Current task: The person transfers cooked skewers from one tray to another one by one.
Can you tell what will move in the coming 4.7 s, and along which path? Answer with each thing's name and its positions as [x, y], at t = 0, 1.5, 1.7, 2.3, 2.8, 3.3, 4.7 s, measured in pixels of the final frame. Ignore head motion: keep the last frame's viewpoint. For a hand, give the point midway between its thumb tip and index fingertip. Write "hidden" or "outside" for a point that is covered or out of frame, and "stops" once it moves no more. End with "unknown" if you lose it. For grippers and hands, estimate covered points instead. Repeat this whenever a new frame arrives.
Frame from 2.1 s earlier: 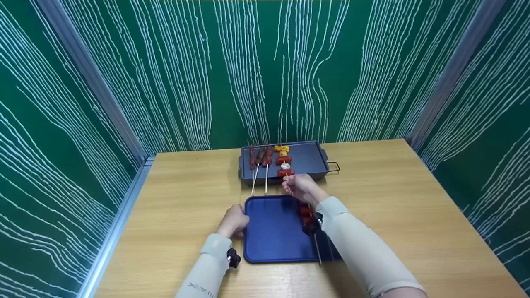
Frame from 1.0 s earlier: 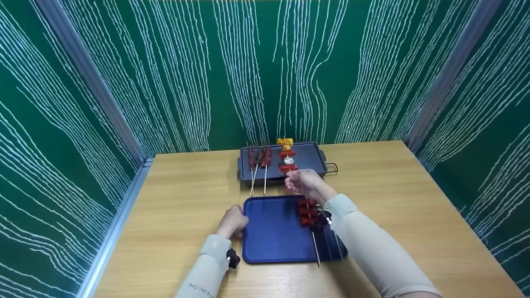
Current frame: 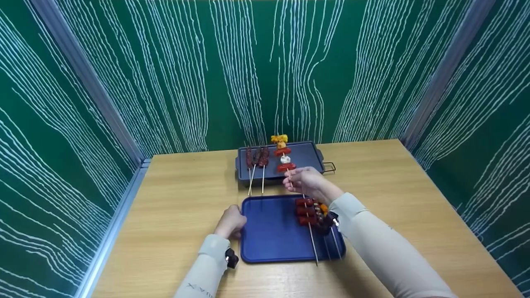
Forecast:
mixed sausage, mushroom and yellow vegetable skewer: [285, 160] [294, 172] [294, 174] [292, 184] [292, 197] [293, 213] [293, 228]
right hand: [297, 176] [306, 191] [306, 193] [305, 204] [306, 217] [307, 235] [306, 247]

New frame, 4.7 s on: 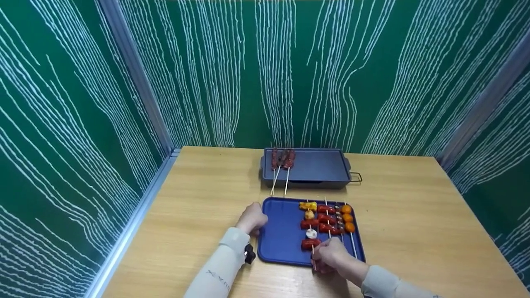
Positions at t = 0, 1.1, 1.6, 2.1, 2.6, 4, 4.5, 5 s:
right hand: [323, 256] [329, 253] [326, 228] [317, 205] [314, 192] [300, 183] stops

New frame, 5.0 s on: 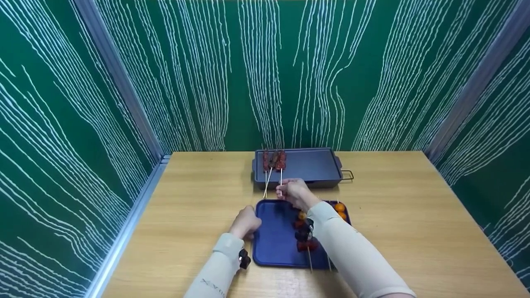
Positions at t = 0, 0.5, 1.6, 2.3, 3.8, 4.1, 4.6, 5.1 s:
red meat chunk skewer: [282, 167] [282, 165] [292, 163] [292, 179] [288, 222] [287, 225] stops
right hand: [289, 184] [289, 184] [300, 188] [304, 206] [301, 252] stops

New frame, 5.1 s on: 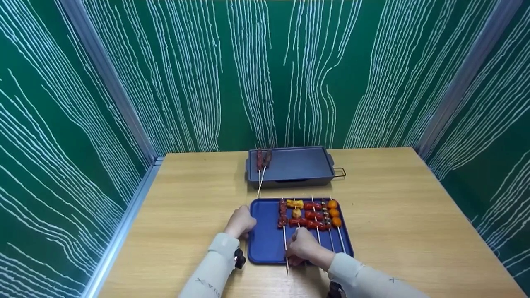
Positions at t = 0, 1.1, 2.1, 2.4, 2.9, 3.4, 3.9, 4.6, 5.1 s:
dark brown meat skewer: [265, 166] [265, 166] [265, 166] [265, 166] [266, 165] [267, 164] [270, 165] [275, 172] [271, 168]
left hand: [260, 219] [259, 209] [269, 188] [269, 187] [270, 184] [273, 181] [274, 180] [283, 188] [281, 189]
right hand: [298, 251] [326, 220] [357, 226] stops

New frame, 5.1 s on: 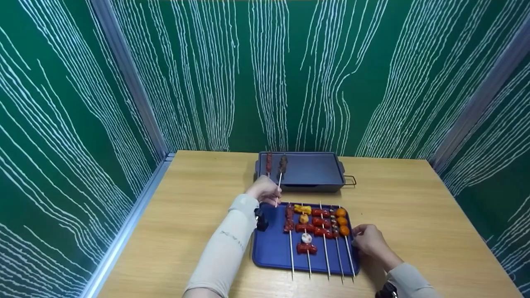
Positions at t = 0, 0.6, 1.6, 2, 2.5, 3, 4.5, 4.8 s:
dark brown meat skewer: [282, 171] [277, 171] [279, 182] [278, 188] [279, 196] [278, 208] [281, 223] [281, 223]
left hand: [290, 193] [287, 195] [288, 210] [288, 217] [289, 227] [287, 240] [290, 254] [290, 256]

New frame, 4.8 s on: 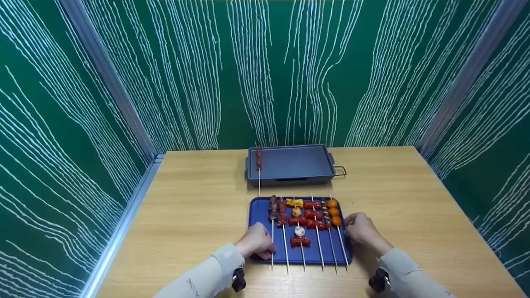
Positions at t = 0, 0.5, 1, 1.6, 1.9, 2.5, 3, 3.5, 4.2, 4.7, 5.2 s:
left hand: [284, 250] [278, 238] [278, 217] [270, 189] [270, 181] [269, 182] [274, 182] [277, 180] [272, 178] [275, 183] [272, 194]

